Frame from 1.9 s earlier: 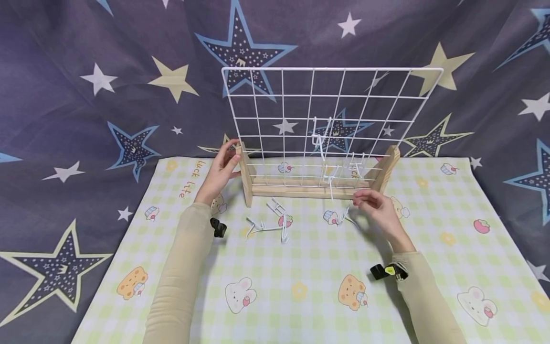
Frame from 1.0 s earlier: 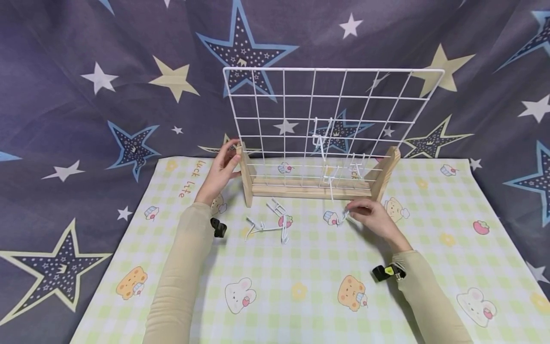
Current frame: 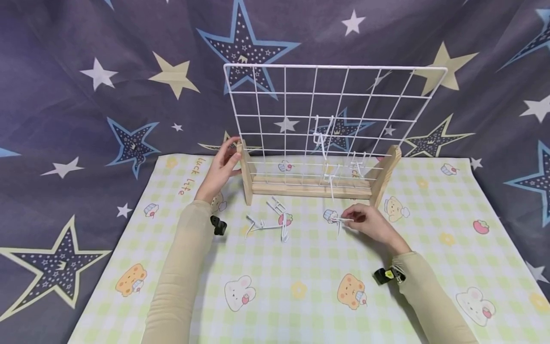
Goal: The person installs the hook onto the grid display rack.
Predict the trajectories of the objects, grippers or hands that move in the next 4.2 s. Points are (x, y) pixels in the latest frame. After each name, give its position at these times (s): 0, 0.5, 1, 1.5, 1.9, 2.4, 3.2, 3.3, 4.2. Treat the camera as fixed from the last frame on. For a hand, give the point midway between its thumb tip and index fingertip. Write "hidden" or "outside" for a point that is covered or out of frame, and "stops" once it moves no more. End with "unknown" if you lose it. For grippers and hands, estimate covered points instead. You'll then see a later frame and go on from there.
short white wire hook: (339, 221) (337, 221) (342, 223) (346, 224) (349, 222) (352, 215) (359, 208) (359, 207) (371, 190)
right hand: (336, 220) (334, 221) (339, 221) (342, 221) (345, 218) (349, 212) (356, 205) (357, 205) (369, 190)

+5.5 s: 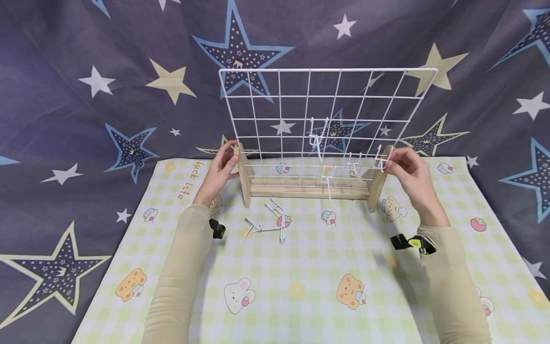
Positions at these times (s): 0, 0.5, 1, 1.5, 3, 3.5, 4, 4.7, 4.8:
short white wire hook: (380, 161) (388, 148) (393, 134) (392, 133) stops
left hand: (230, 148) (230, 148) (231, 149) (231, 149) (228, 150) (229, 170) (231, 184) (246, 198) (249, 200)
right hand: (380, 162) (387, 149) (391, 135) (392, 134) (377, 178) (391, 169) (388, 153) (381, 150) (381, 150)

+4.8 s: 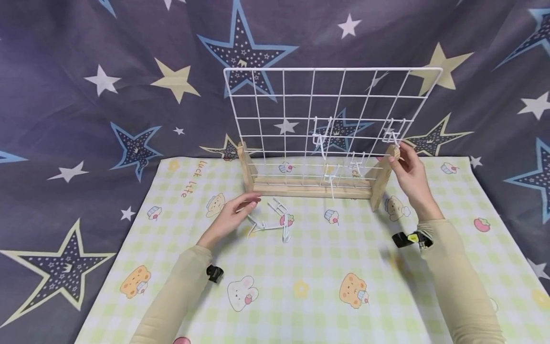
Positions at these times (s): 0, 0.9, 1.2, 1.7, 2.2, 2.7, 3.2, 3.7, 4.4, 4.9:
long white wire hook: (284, 227) (284, 227) (284, 227) (285, 227) (283, 231) (285, 229) (286, 225) (285, 214) (281, 203) (283, 194)
left hand: (252, 198) (271, 209) (272, 209) (279, 221) (278, 227) (278, 225) (276, 219) (273, 210) (271, 200) (273, 188)

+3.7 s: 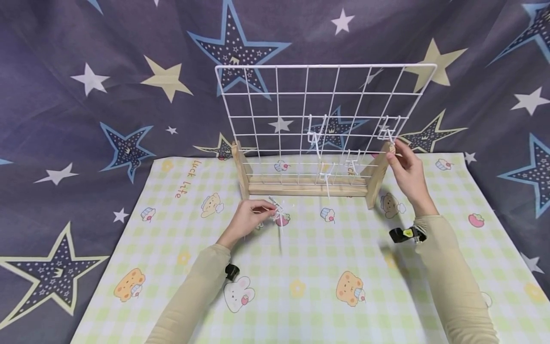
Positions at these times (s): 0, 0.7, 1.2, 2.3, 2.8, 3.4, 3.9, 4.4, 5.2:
long white wire hook: (280, 214) (277, 203) (278, 194) (286, 181) stops
left hand: (269, 210) (267, 199) (268, 188) (274, 177) (278, 175) (279, 174) (276, 176) (272, 176) (272, 182)

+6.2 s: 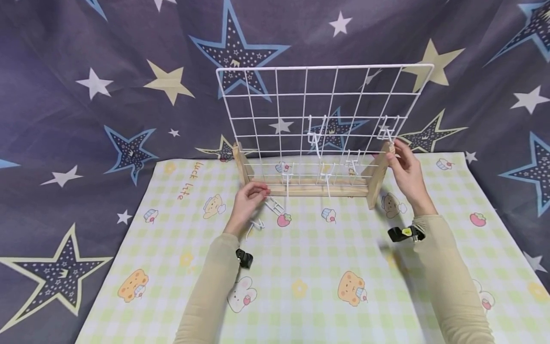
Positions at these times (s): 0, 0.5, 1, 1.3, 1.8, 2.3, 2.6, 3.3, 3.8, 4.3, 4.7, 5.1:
small white wire hook: (275, 206) (275, 206) (275, 206) (275, 206) (275, 206) (274, 205) (268, 204) (268, 204) (270, 205) (271, 202) (269, 197) (267, 192)
left hand: (260, 190) (260, 194) (261, 195) (258, 199) (263, 203) (265, 200) (262, 201) (260, 203) (261, 202) (261, 198) (259, 194) (257, 192)

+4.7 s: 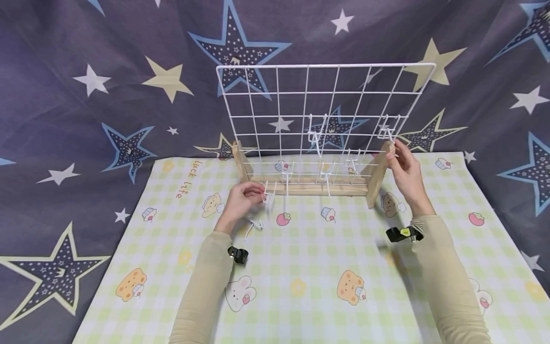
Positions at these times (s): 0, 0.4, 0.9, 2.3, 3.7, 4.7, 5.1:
small white wire hook: (269, 196) (267, 191) (267, 187) (269, 165) (268, 163) (267, 159) (267, 159)
left hand: (258, 193) (256, 191) (256, 185) (258, 163) (258, 163) (252, 182) (254, 191)

